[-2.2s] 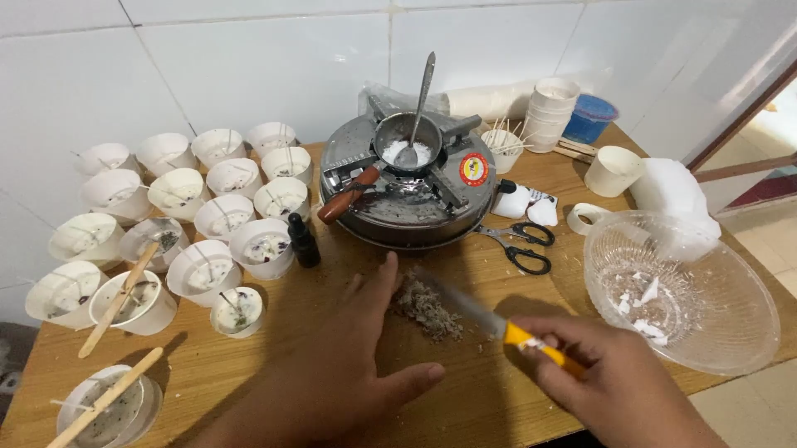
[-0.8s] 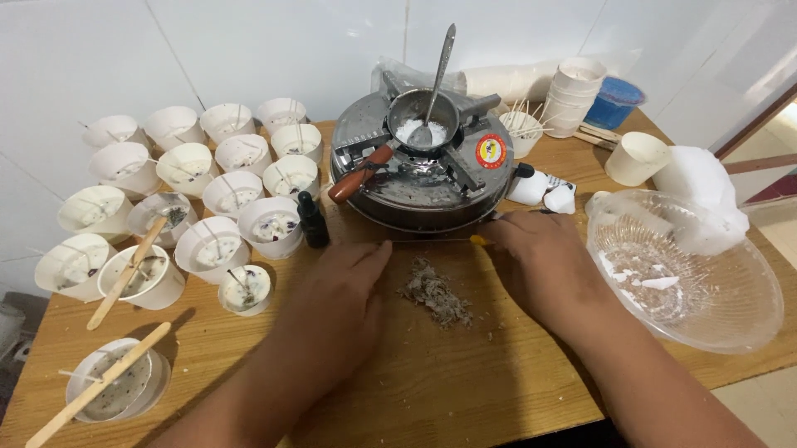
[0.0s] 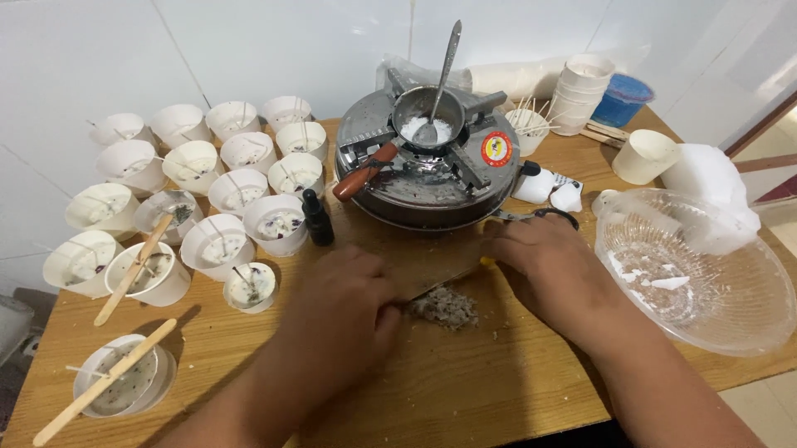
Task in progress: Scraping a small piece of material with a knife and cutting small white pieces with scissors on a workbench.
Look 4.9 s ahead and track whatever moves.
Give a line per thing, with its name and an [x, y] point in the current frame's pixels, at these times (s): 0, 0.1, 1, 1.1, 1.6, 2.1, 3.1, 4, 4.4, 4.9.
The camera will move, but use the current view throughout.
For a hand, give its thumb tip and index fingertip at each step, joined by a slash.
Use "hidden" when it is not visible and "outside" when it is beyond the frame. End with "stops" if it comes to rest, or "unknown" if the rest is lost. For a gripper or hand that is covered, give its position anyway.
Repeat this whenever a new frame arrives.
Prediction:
yellow-handled knife: [477, 266] [476, 262] [481, 262] [480, 268] [469, 246] [484, 241] [488, 267] [490, 265] [500, 294] [509, 299]
black-handled scissors: [529, 218] [529, 218] [529, 218] [529, 218] [529, 218] [529, 218] [522, 222] [505, 254] [514, 250] [514, 250]
clear plastic bowl: [694, 271] [694, 272] [699, 275] [699, 275] [699, 275] [701, 275] [703, 281] [708, 284] [702, 282] [702, 282]
left hand: [396, 308]/[410, 297] [389, 301]/[394, 288] [385, 277]/[397, 257] [392, 281]/[398, 277] [368, 254]/[384, 240] [389, 275]/[391, 250] [396, 288]/[399, 257] [396, 289]/[397, 257] [401, 288]/[389, 235] [377, 288]/[392, 232]
right hand: [510, 264]/[474, 255] [506, 248]/[478, 242] [525, 273]/[484, 253] [521, 273]/[485, 259] [507, 257]/[479, 242] [517, 254]/[491, 231] [531, 288]/[493, 258] [529, 276]/[499, 263] [531, 317]/[504, 282] [523, 328]/[507, 283]

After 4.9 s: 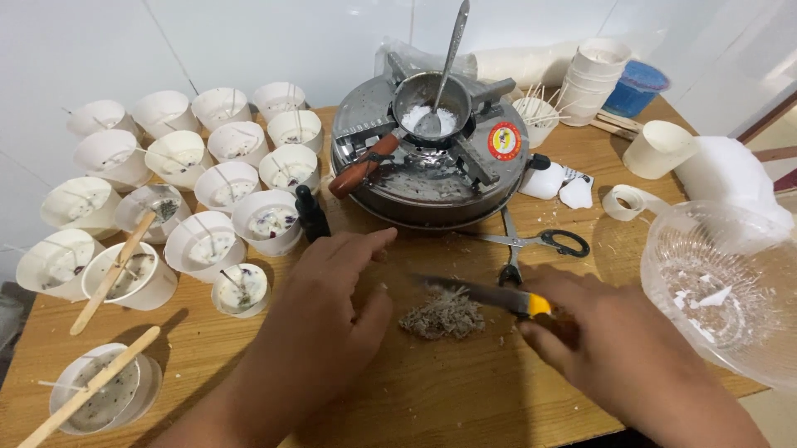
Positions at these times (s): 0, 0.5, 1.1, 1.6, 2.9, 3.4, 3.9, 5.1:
yellow-handled knife: [517, 301] [523, 257] [563, 309] [583, 301] [527, 318] [527, 313] [565, 311] [513, 305]
black-handled scissors: [523, 249] [539, 218] [545, 219] stops
clear plastic bowl: [735, 290] [744, 296] [757, 299] stops
left hand: [377, 293]/[392, 231] [383, 291]/[393, 235] [389, 293]/[395, 241] [390, 292]/[395, 240] [400, 298]/[395, 289] [399, 294]/[406, 277] [392, 308]/[404, 309] [400, 295]/[408, 272]
right hand: [532, 333]/[515, 285] [551, 280]/[547, 246] [581, 334]/[568, 296] [621, 325]/[589, 286] [532, 333]/[529, 324] [533, 331]/[531, 321] [571, 327]/[567, 314] [537, 327]/[530, 318]

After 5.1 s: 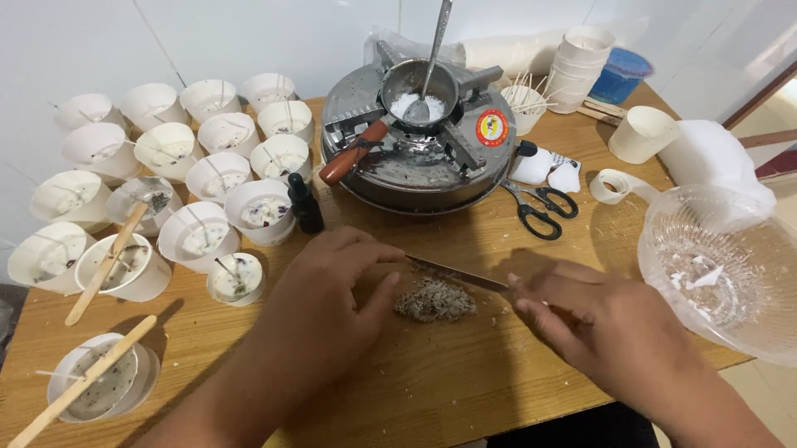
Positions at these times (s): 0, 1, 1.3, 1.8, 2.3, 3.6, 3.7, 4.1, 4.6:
yellow-handled knife: [503, 287] [497, 279] [503, 283] [500, 275] [499, 279] [499, 359] [494, 359] [475, 358] [466, 352]
left hand: [393, 279]/[401, 257] [385, 280]/[398, 252] [391, 281]/[403, 257] [412, 282]/[415, 271] [393, 271]/[404, 251] [419, 331]/[417, 309] [424, 332]/[410, 318] [425, 328]/[422, 306] [422, 326]/[415, 317]
right hand: [526, 307]/[520, 299] [535, 289]/[499, 275] [536, 292]/[514, 282] [540, 288]/[511, 277] [538, 293]/[496, 267] [502, 387]/[488, 317] [497, 388]/[483, 314] [472, 394]/[465, 307] [459, 385]/[455, 301]

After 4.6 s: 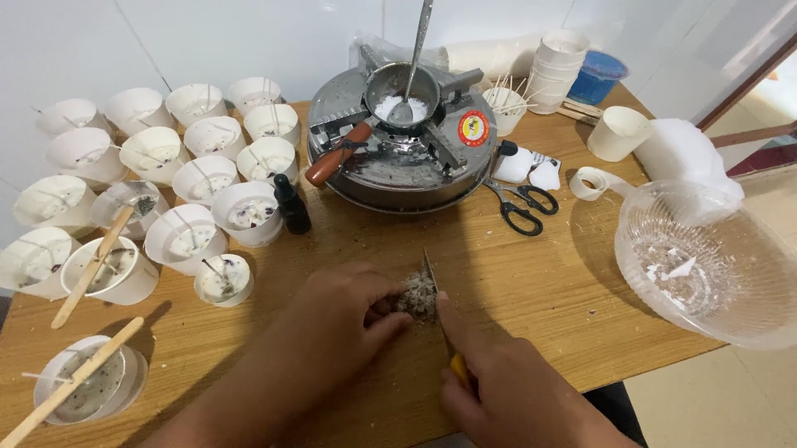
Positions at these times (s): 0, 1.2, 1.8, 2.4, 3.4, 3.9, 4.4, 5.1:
yellow-handled knife: [451, 346] [512, 364] [529, 360] [526, 359] [535, 331] [530, 328] [549, 318] [550, 318]
left hand: [407, 322]/[400, 313] [448, 430]/[463, 292] [446, 365]/[430, 278] [448, 391]/[440, 285] [420, 319]/[416, 285] [425, 278]/[411, 271] [413, 273]/[406, 251] [413, 284]/[424, 261]
right hand: [445, 379]/[440, 297] [521, 387]/[472, 341] [535, 377]/[486, 337] [540, 376]/[485, 337] [551, 347]/[509, 303] [553, 343]/[499, 303] [576, 342]/[512, 293] [567, 329]/[540, 298]

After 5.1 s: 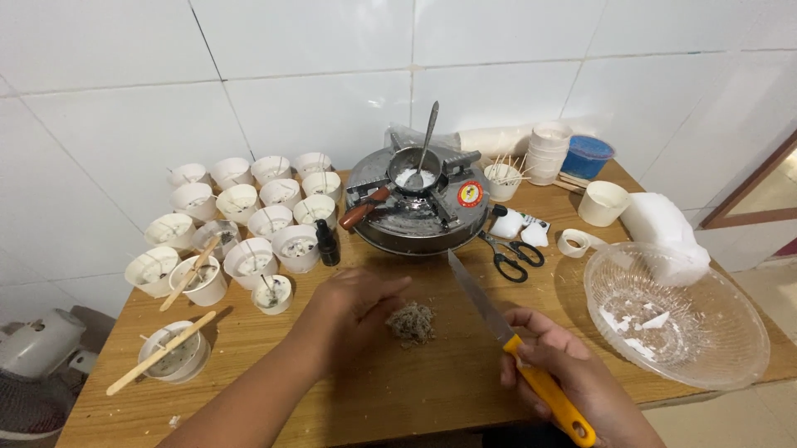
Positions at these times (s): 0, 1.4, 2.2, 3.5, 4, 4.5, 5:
yellow-handled knife: [508, 339] [506, 317] [498, 322] [490, 329] [477, 312] [471, 297] [493, 353]
white candle cup with wick and purple petals: [296, 248] [296, 248] [295, 248] [360, 399] outside outside outside
pile of gray wax shavings: [411, 324] [411, 324] [411, 324] [411, 324] [411, 324] [411, 324] [418, 369]
left hand: [401, 299]/[409, 282] [282, 244]/[277, 252] [292, 283]/[298, 279] [358, 441]/[347, 431] outside outside outside
right hand: [519, 347]/[503, 323] [523, 342]/[534, 343] [520, 349]/[531, 344] [513, 350]/[520, 346] [517, 324]/[504, 304] [509, 302]/[484, 289] [537, 360]/[516, 348]

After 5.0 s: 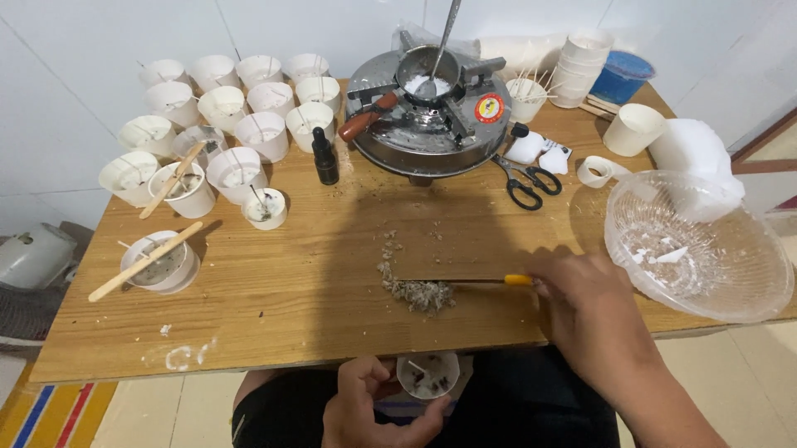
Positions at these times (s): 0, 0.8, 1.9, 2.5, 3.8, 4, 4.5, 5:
yellow-handled knife: [502, 280] [536, 331] [542, 341] [536, 309] [496, 318] [496, 341] [503, 340] [465, 222]
white candle cup with wick and purple petals: [427, 375] [428, 372] [427, 377] [426, 379] [405, 378] [405, 376] [404, 379] [389, 379]
pile of gray wax shavings: [421, 292] [419, 317] [410, 311] [411, 306] [412, 335] [407, 361] [407, 380] [391, 379]
left hand: [448, 403]/[388, 377] [445, 405]/[385, 378] [445, 407]/[384, 384] [442, 411]/[382, 374] [423, 404]/[357, 374] [424, 405]/[357, 374] [421, 405]/[355, 376] [408, 401]/[340, 378]
right hand: [548, 288]/[528, 275] [584, 347]/[567, 325] [588, 359]/[573, 333] [583, 328]/[569, 304] [542, 322]/[524, 312] [543, 342]/[524, 326] [549, 342]/[539, 332] [514, 234]/[487, 216]

